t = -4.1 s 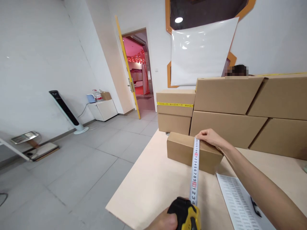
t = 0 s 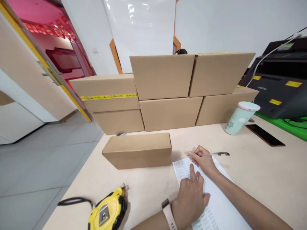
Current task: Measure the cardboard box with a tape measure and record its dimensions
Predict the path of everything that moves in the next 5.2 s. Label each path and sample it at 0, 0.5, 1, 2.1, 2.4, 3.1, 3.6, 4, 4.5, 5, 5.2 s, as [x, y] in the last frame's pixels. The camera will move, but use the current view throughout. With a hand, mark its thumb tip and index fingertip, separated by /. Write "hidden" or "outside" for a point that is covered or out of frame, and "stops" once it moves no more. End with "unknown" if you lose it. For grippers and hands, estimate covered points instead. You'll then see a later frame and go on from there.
right hand: [189, 152]/[196, 157] [193, 155]/[200, 159] [192, 155]/[200, 159] [193, 156]/[200, 159] stops

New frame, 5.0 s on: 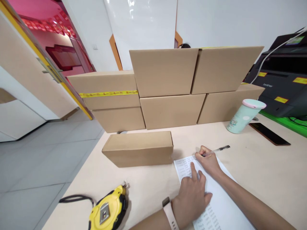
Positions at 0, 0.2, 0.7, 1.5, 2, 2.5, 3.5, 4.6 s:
yellow and black tape measure: [108, 211] [108, 211] [108, 211] [108, 211] [108, 211] [113, 210] outside [65, 199]
small cardboard box with shipping label: [139, 149] [139, 149] [139, 149] [139, 149] [139, 149] [141, 158] [146, 192] [146, 192]
black and clear pen: [213, 151] [213, 151] [213, 150] [209, 162] [177, 169] stops
left hand: [211, 194]/[200, 172] [211, 194]/[200, 172] [211, 194]/[200, 172] [211, 195]/[200, 172] outside/[137, 211] outside/[108, 196] outside [51, 184]/[51, 201]
right hand: [197, 153]/[203, 157] [197, 154]/[204, 157] [197, 154]/[204, 157] [197, 152]/[196, 153] [199, 148]/[198, 135] [144, 155]/[144, 134] outside [173, 169]/[177, 171]

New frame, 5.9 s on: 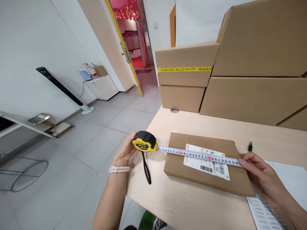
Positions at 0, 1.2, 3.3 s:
yellow and black tape measure: [145, 142] outside hidden
left hand: [139, 132]/[141, 138] outside/[229, 209] unknown
right hand: [239, 160]/[245, 162] [210, 134]/[212, 135] [204, 137]/[205, 139]

